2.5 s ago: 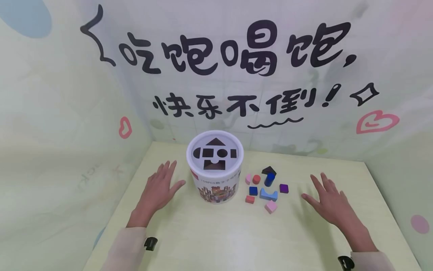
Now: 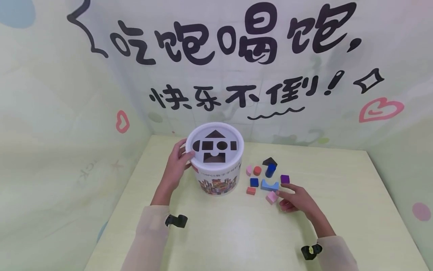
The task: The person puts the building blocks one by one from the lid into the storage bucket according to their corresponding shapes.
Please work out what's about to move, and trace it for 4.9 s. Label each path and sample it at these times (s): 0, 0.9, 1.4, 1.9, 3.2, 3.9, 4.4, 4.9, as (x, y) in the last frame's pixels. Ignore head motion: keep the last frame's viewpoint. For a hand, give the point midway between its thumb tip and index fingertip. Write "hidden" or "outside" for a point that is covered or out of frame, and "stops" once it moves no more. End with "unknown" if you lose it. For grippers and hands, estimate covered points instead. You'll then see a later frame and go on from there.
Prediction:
pink cube block: (272, 197) (272, 197) (272, 197) (273, 197) (270, 185) (267, 169) (263, 163) (259, 159)
right hand: (272, 188) (267, 198) (266, 198) (267, 198) (264, 185) (260, 173) (256, 165) (253, 159)

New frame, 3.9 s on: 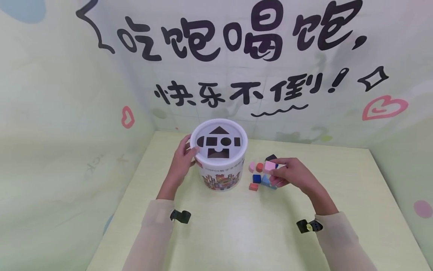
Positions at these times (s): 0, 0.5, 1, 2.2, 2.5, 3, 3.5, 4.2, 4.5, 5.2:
pink cube block: (270, 166) (267, 159) (263, 155) (250, 147) (248, 146) (245, 144) (239, 142) (230, 139) (225, 138) (215, 135)
right hand: (263, 169) (260, 161) (256, 155) (242, 149) (240, 148) (237, 146) (232, 144) (222, 142) (218, 141) (208, 140)

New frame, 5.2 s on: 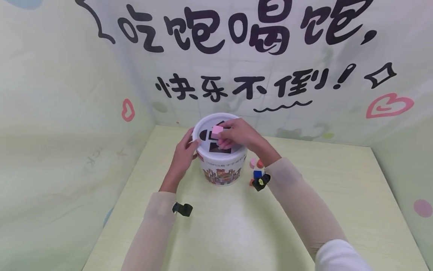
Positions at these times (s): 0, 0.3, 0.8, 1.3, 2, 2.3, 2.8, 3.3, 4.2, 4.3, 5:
right hand: (211, 135) (208, 134) (208, 135) (208, 136) (209, 134) (209, 133) (209, 133) (211, 130) (227, 127) (229, 127) (238, 128)

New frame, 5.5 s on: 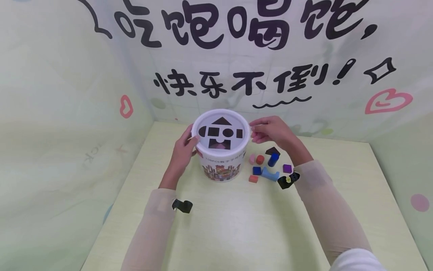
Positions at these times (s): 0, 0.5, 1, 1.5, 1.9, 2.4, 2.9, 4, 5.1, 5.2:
right hand: (244, 127) (247, 134) (253, 140) (261, 145) (265, 148) (267, 151) (268, 153) (266, 156) stops

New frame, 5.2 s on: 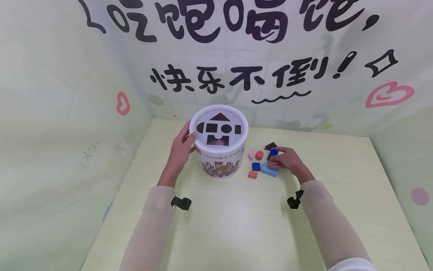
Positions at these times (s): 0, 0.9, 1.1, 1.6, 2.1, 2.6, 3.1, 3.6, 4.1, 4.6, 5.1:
dark blue cylinder block: (273, 154) (275, 151) (275, 149) (274, 143) (273, 138) (271, 134) (267, 129) (263, 127) (258, 124) (254, 122) (246, 121)
right hand: (266, 153) (269, 150) (268, 148) (267, 143) (265, 138) (264, 135) (259, 130) (255, 128) (250, 126) (245, 124) (237, 123)

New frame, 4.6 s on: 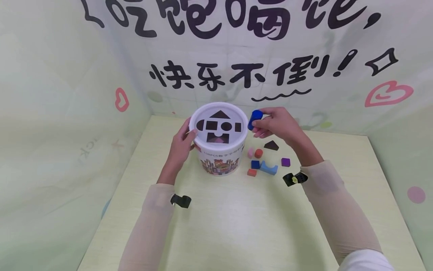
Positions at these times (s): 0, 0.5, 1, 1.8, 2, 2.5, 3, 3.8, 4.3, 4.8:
dark blue cylinder block: (255, 120) (247, 119) (240, 119) (232, 118) (230, 118) (228, 119) hidden hidden hidden hidden
right hand: (246, 122) (238, 121) (231, 120) (222, 121) (221, 121) (219, 121) (222, 119) (228, 119) (239, 120) (252, 130)

